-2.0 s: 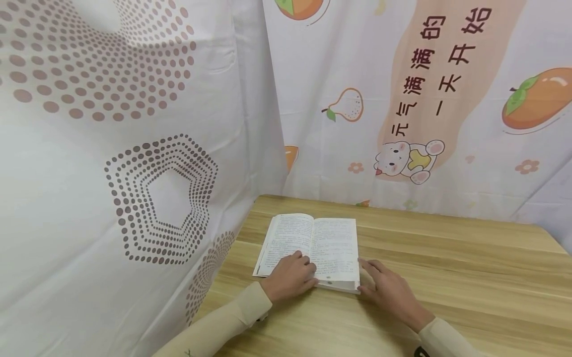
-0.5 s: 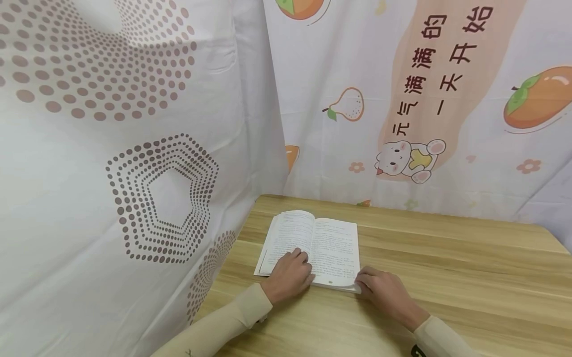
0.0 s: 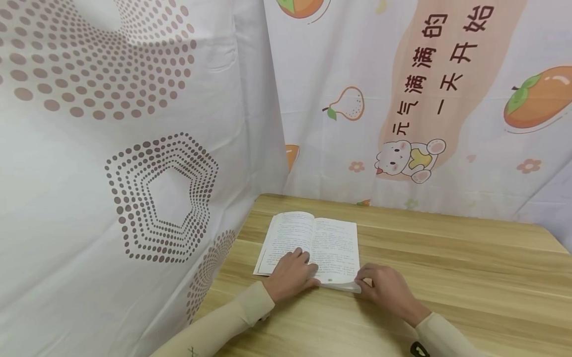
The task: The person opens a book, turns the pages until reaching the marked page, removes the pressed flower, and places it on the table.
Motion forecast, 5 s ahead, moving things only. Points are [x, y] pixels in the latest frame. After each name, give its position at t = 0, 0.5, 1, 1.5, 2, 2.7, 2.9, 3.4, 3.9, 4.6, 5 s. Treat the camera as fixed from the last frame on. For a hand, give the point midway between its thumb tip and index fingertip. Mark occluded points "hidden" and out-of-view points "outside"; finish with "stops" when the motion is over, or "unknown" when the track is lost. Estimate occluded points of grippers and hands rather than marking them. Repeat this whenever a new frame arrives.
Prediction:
left hand: [315, 282] [312, 280] [308, 271] [305, 268] [305, 272] [313, 283] [313, 283] [316, 282] [309, 272] stops
right hand: [357, 286] [357, 273] [354, 285] [357, 291] [357, 288] [356, 286] [356, 282] [356, 277] [359, 275] [357, 292] [357, 290]

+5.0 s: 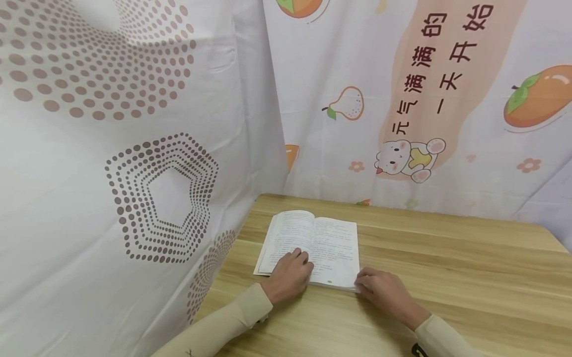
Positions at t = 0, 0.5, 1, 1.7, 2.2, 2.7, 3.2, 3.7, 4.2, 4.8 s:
left hand: [306, 274] [315, 283] [313, 281] [308, 271] [303, 271] [303, 271] [315, 284] [314, 278] [308, 269] [304, 271]
right hand: [357, 289] [357, 286] [356, 279] [355, 286] [355, 290] [355, 284] [355, 283] [357, 274] [355, 285] [357, 289]

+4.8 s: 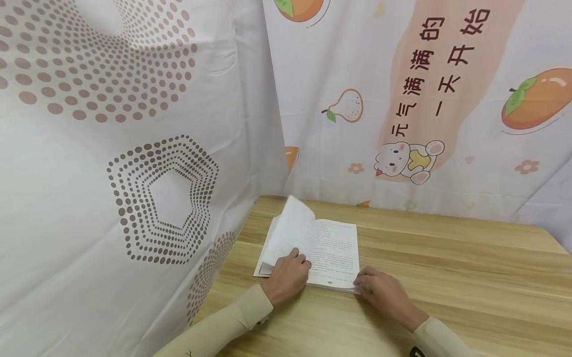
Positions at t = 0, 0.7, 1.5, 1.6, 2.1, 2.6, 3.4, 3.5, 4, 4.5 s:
left hand: [304, 272] [312, 286] [312, 284] [312, 284] [309, 271] [305, 272] [312, 286] [312, 285] [312, 285] [309, 280]
right hand: [356, 291] [356, 289] [356, 281] [355, 279] [358, 282] [356, 293] [357, 289] [357, 289] [355, 286] [356, 271]

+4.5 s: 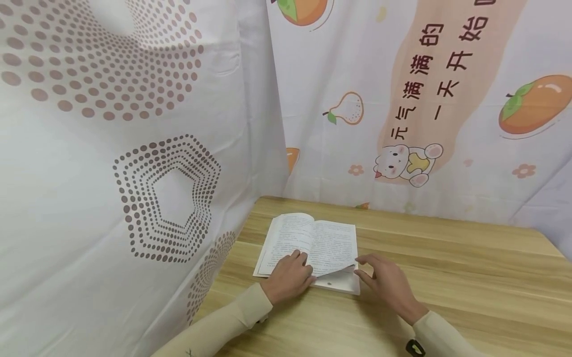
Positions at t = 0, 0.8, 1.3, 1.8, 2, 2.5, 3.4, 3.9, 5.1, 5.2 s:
right hand: [356, 272] [356, 293] [355, 289] [357, 289] [356, 285] [356, 271] [358, 291] [357, 289] [358, 278] [357, 282]

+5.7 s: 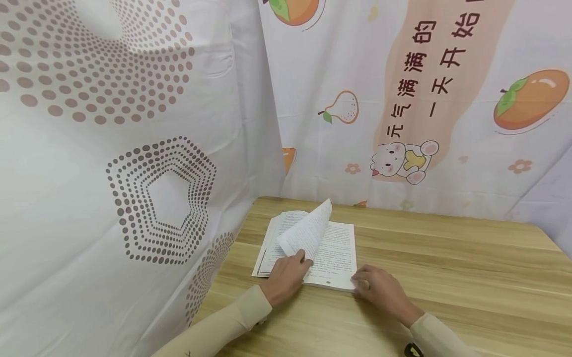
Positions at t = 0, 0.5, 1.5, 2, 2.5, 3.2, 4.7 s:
left hand: [304, 268] [300, 276] [309, 284] [307, 281] [307, 270] [292, 275] [306, 285]
right hand: [354, 289] [355, 289] [354, 285] [351, 271] [353, 285] [353, 292] [349, 277]

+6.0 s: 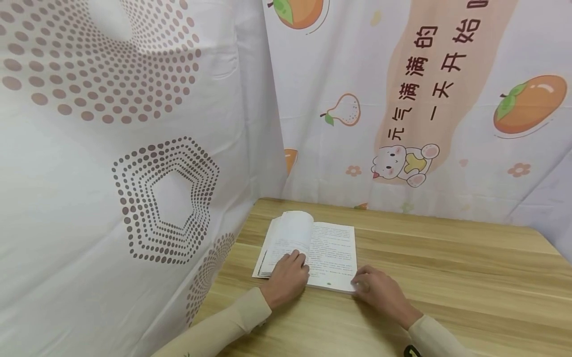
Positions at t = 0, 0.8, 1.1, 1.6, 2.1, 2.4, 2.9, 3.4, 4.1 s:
left hand: [300, 274] [308, 285] [308, 286] [307, 284] [306, 275] [306, 271] [301, 273] [303, 276] [310, 283]
right hand: [353, 292] [352, 287] [351, 283] [350, 278] [354, 270] [353, 280] [352, 293] [354, 290] [352, 285]

